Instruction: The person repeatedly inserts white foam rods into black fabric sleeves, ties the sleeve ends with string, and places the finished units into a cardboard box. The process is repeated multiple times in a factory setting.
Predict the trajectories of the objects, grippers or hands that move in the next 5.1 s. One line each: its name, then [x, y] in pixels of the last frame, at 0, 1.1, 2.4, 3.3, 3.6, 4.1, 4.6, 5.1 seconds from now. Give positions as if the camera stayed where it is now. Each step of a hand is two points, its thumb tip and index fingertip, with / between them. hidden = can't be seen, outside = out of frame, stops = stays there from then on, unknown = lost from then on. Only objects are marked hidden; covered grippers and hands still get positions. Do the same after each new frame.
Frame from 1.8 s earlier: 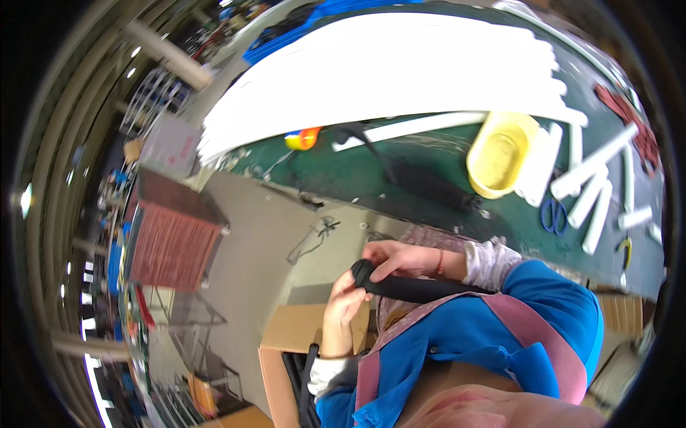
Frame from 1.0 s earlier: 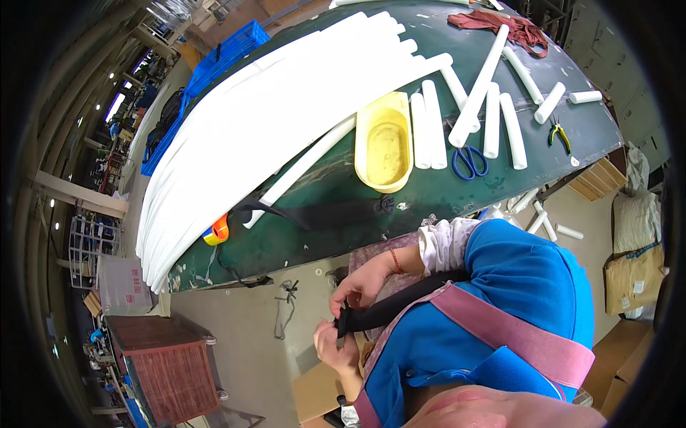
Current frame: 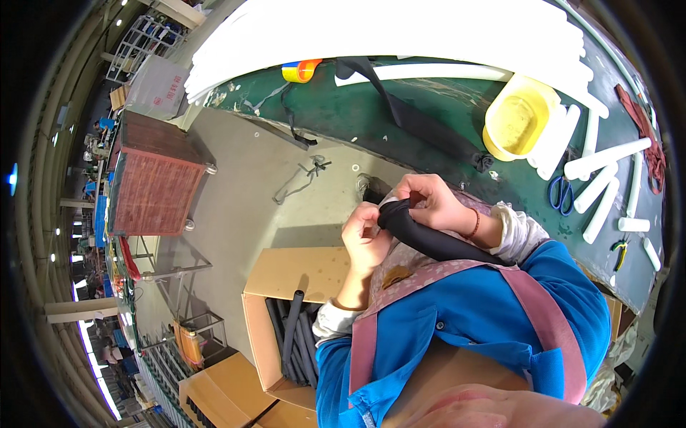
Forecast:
black fabric sleeve: [434, 243] [430, 242] [442, 225] [442, 235] [447, 243] [416, 231] [480, 179] [466, 224]
white foam rod: hidden [371, 198] [343, 183] [327, 190] [327, 208] [305, 183] [212, 215] [265, 183]
left hand: [389, 224]/[382, 216] [377, 230]/[368, 218] [326, 147]/[335, 142] [272, 147]/[277, 146] [238, 186]/[248, 184] [253, 154]/[260, 159] [159, 278]/[164, 265] [350, 37]/[367, 34]
right hand: [405, 213]/[405, 204] [386, 210]/[391, 202] [367, 198]/[371, 182] [366, 208]/[379, 224] [415, 240]/[420, 246] [368, 233]/[379, 234] [503, 208]/[501, 203] [478, 248]/[477, 242]

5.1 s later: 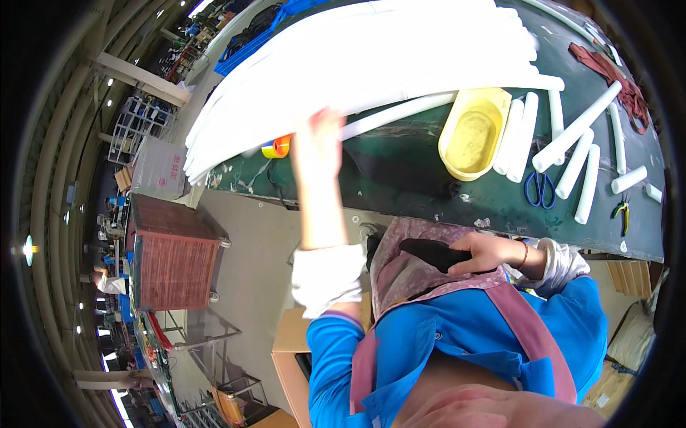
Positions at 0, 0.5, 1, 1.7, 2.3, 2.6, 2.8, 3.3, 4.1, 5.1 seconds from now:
black fabric sleeve: [437, 255] [391, 225] [353, 228] [335, 266] [355, 253] [350, 248] [354, 251] [384, 251] [382, 253] [347, 274]
white foam rod: [251, 263] [468, 69] stops
left hand: [293, 123]/[307, 115] [361, 239]/[359, 226] [316, 260]/[317, 260] [321, 260]/[330, 250] [354, 258]/[347, 252] [355, 260]/[357, 257] [359, 263]/[358, 260] [379, 299]/[383, 298] [385, 303]/[386, 296] [319, 305]/[320, 305]
right hand: [451, 273]/[453, 267] [413, 226]/[403, 227] [404, 181]/[406, 179] [354, 271]/[339, 260] [359, 247]/[361, 243] [361, 249]/[364, 246] [358, 256]/[361, 252] [370, 307]/[372, 302] [382, 288]/[383, 288] [374, 251]/[374, 244]

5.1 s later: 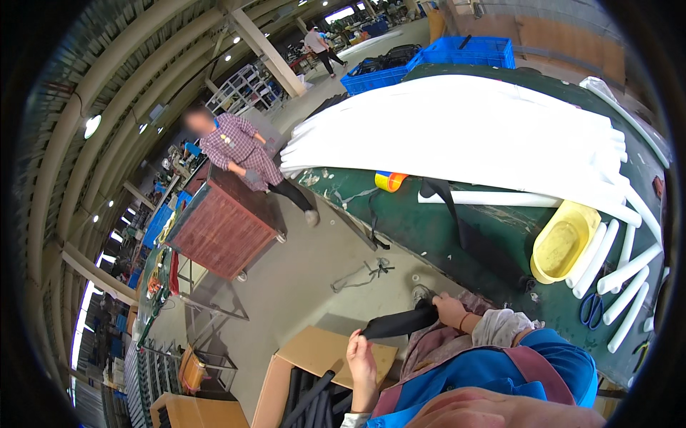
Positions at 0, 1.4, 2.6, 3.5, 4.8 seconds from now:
black fabric sleeve: [402, 322] [420, 309] [428, 315] [422, 333] [415, 303]
left hand: [365, 338]/[366, 338] [413, 321]/[410, 319] [413, 356]/[414, 353] [415, 351]/[415, 345] [410, 309]/[409, 303]
right hand: [432, 312]/[435, 307] [419, 316]/[425, 314] [413, 355]/[418, 352] [417, 339]/[419, 339] [410, 310]/[420, 308]

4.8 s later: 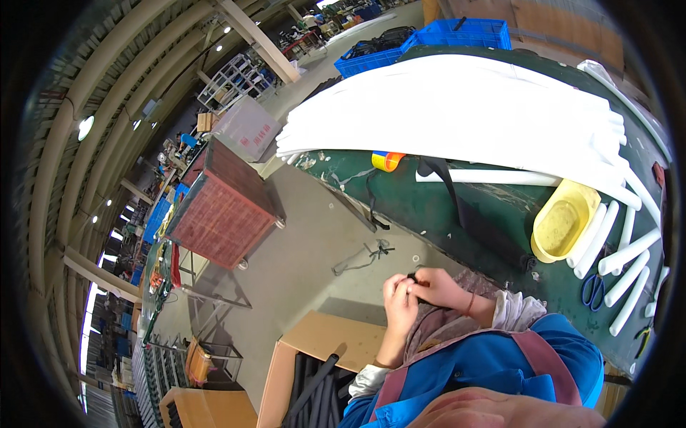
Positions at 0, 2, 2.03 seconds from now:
black fabric sleeve: [416, 282] [424, 296] [425, 297]
right hand: [411, 290]/[421, 288] [419, 278]/[421, 277] [418, 280]/[420, 279]

